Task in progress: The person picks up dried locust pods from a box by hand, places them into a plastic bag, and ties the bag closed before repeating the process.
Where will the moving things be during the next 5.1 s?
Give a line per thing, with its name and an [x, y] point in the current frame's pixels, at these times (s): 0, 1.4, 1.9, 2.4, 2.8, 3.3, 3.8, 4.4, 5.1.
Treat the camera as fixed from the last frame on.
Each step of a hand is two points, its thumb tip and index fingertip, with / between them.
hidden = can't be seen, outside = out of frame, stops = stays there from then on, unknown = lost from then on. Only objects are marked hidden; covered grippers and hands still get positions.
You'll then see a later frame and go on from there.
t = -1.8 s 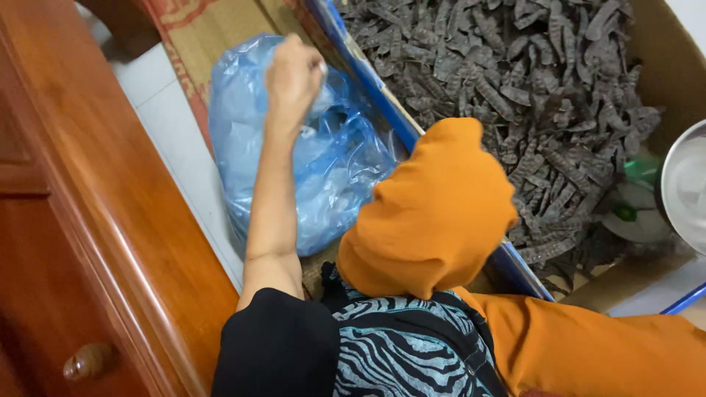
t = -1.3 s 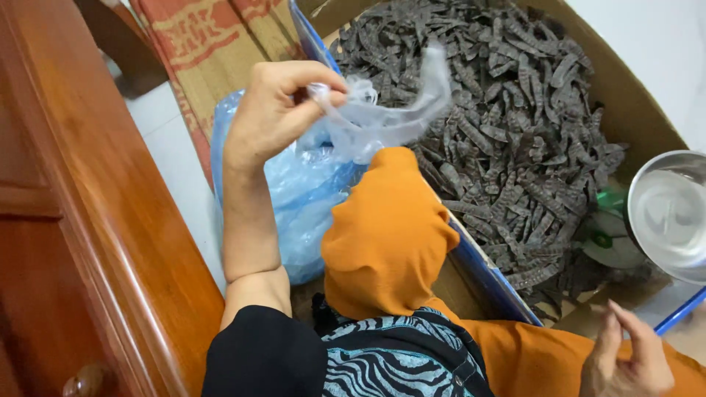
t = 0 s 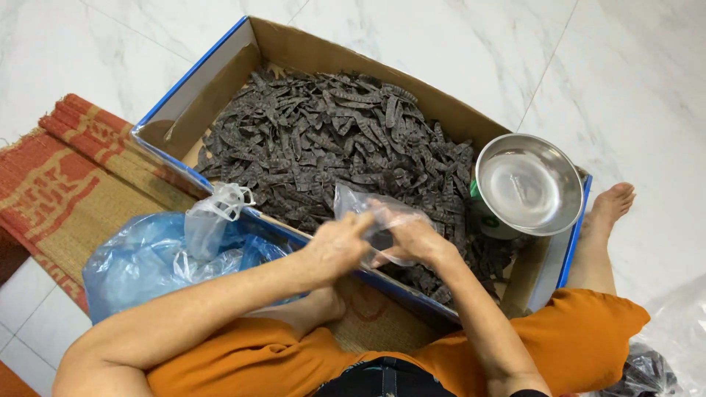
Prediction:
clear plastic bag: [375, 224] [341, 171] [344, 179] [344, 173] [350, 176] [369, 186] [338, 189] [347, 193] [349, 194]
handful of dried locust pods: hidden hidden [408, 105] [405, 119] [408, 117] [434, 101] [335, 188] hidden hidden
left hand: [365, 274]/[371, 255] [304, 202]/[310, 170] [308, 203]/[313, 172] [306, 194]/[311, 162] [310, 192]/[317, 163] [331, 202]/[336, 171] [310, 199]/[314, 165] [318, 202]/[315, 167] [316, 203]/[312, 166]
right hand: [372, 266]/[368, 198] [436, 122]/[436, 119] [403, 115]/[421, 102] [402, 134]/[421, 123] [410, 135]/[417, 130] [425, 110]/[428, 110] [358, 203]/[361, 192] [433, 159]/[444, 151] [415, 182]/[439, 177]

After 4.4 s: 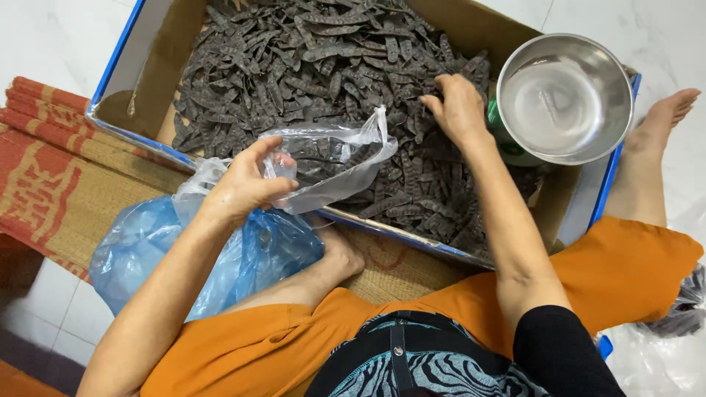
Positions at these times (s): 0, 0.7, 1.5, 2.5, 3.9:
clear plastic bag: [325, 165] [328, 165] [343, 169] [326, 161] [326, 157]
left hand: [293, 186]/[282, 140] [290, 187]/[279, 139] [315, 186]/[297, 121] [316, 188]/[290, 124] [297, 184]/[265, 127]
right hand: [423, 96]/[435, 82] [406, 127]/[434, 114] [398, 143]/[412, 115] [341, 117]/[346, 101] [412, 175]/[413, 156]

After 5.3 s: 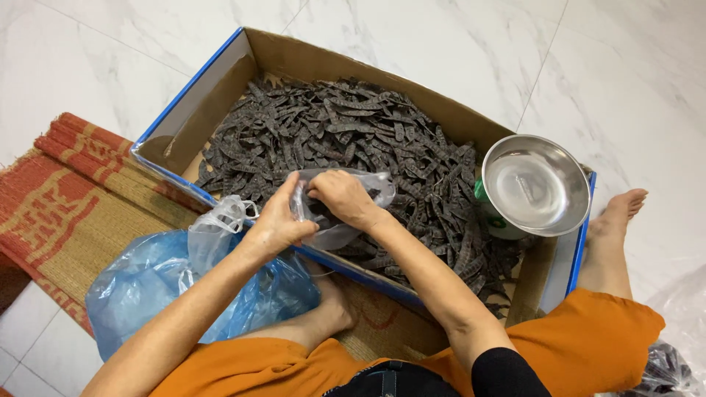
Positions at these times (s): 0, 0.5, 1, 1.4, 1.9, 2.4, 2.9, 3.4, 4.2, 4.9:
clear plastic bag: [336, 212] [339, 204] [340, 202] [340, 204] [340, 201] [339, 200] [341, 202] [342, 202] [335, 212] [321, 199]
handful of dried locust pods: hidden hidden [403, 225] [396, 215] [394, 205] [461, 209] [399, 225] [450, 186] [309, 200] hidden
left hand: [314, 227]/[294, 172] [310, 225]/[287, 172] [309, 222]/[286, 169] [308, 224]/[284, 172] [310, 223]/[289, 171] [308, 224]/[288, 174] [310, 225]/[291, 176] [311, 223]/[288, 171] [306, 224]/[289, 173] [284, 208]/[280, 164]
right hand: [309, 194]/[313, 185] [401, 214]/[408, 203] [402, 235]/[403, 218] [405, 220]/[408, 213] [407, 209]/[403, 200] [483, 189]/[469, 199] [392, 229]/[401, 220] [451, 177]/[455, 177] [309, 196]/[300, 184] [329, 186]/[335, 179]

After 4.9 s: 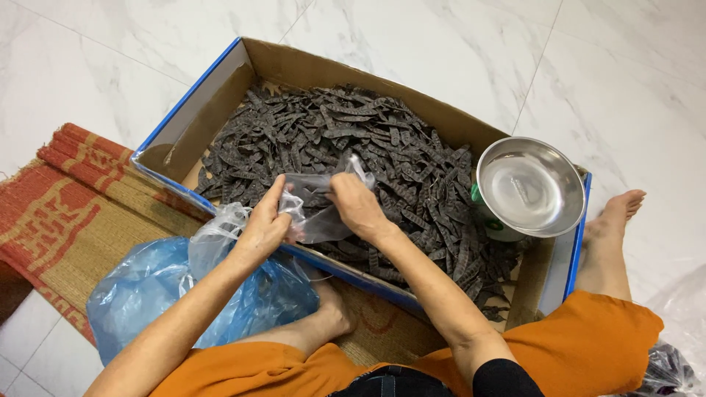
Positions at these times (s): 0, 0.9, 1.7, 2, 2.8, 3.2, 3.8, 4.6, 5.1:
clear plastic bag: [320, 206] [332, 209] [343, 207] [345, 208] [345, 208] [344, 208] [345, 205] [330, 204] [332, 206]
handful of dried locust pods: hidden hidden hidden hidden [424, 213] [438, 198] [440, 202] [336, 175] [324, 205]
left hand: [284, 216]/[280, 173] [290, 224]/[286, 176] [297, 203]/[288, 209] [288, 192]/[298, 195] [286, 193]/[295, 195] [285, 193]/[294, 194] [284, 191]/[293, 192] [292, 199]/[286, 167] [293, 199]/[280, 162]
right hand: [328, 194]/[334, 187] [351, 234]/[332, 196] [413, 242]/[433, 208] [415, 236]/[423, 219] [423, 228]/[433, 209] [436, 218]/[437, 210] [436, 215]/[445, 193] [329, 188]/[329, 174] [343, 219]/[335, 198]

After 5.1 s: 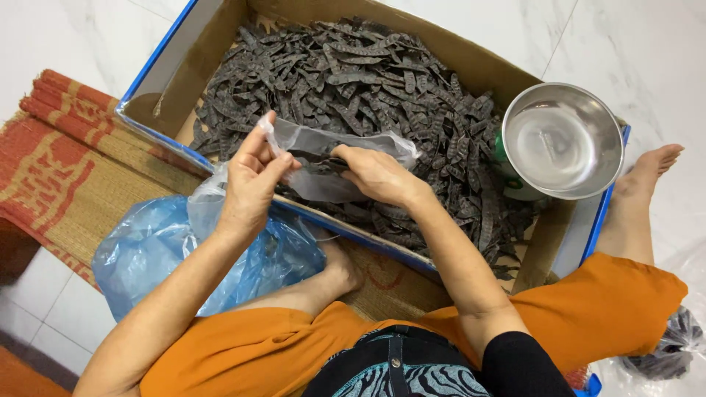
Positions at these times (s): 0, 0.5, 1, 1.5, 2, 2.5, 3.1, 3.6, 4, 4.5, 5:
clear plastic bag: [331, 163] [327, 148] [332, 147] [332, 148] [326, 151] [324, 155] [326, 153] [322, 162] stops
handful of dried locust pods: hidden hidden hidden hidden [428, 96] [423, 104] [486, 115] [328, 135] [321, 147] hidden hidden
left hand: [287, 156]/[270, 113] [279, 154]/[255, 109] [282, 156]/[258, 109] [279, 156]/[256, 111] [276, 160]/[253, 115] [275, 160]/[252, 114] [279, 159]/[256, 112] [281, 165]/[256, 115] [293, 173]/[274, 119] [286, 173]/[262, 120] [280, 166]/[253, 114]
right hand: [345, 175]/[334, 152] [371, 134]/[367, 113] [398, 156]/[408, 137] [431, 107]/[436, 100] [408, 122]/[418, 104] [415, 130]/[421, 119] [485, 131]/[485, 139] [343, 142]/[335, 135] [348, 149]/[342, 139] [305, 185]/[281, 147] [355, 178]/[347, 144]

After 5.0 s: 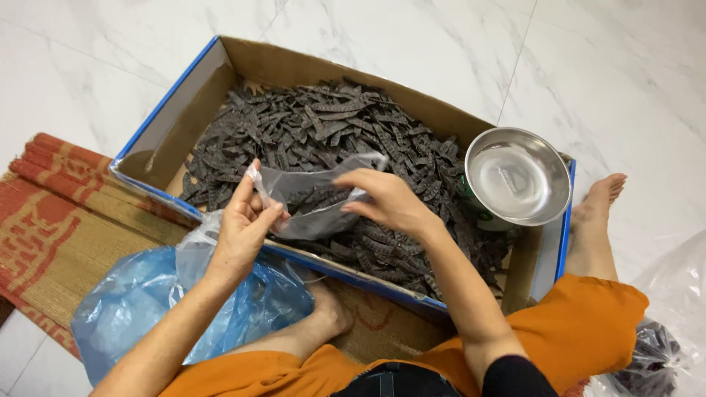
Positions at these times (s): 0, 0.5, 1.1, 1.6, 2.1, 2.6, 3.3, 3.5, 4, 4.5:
handful of dried locust pods: hidden hidden [410, 203] [397, 188] [402, 193] [360, 156] hidden hidden hidden hidden
right hand: [346, 212]/[337, 182] [376, 254]/[392, 216] [407, 211]/[414, 200] [373, 206]/[399, 177] [396, 194]/[404, 186] [338, 168]/[342, 177] [397, 124]/[397, 119] [389, 158]/[396, 146] [373, 162]/[384, 152] [377, 186]/[389, 175]

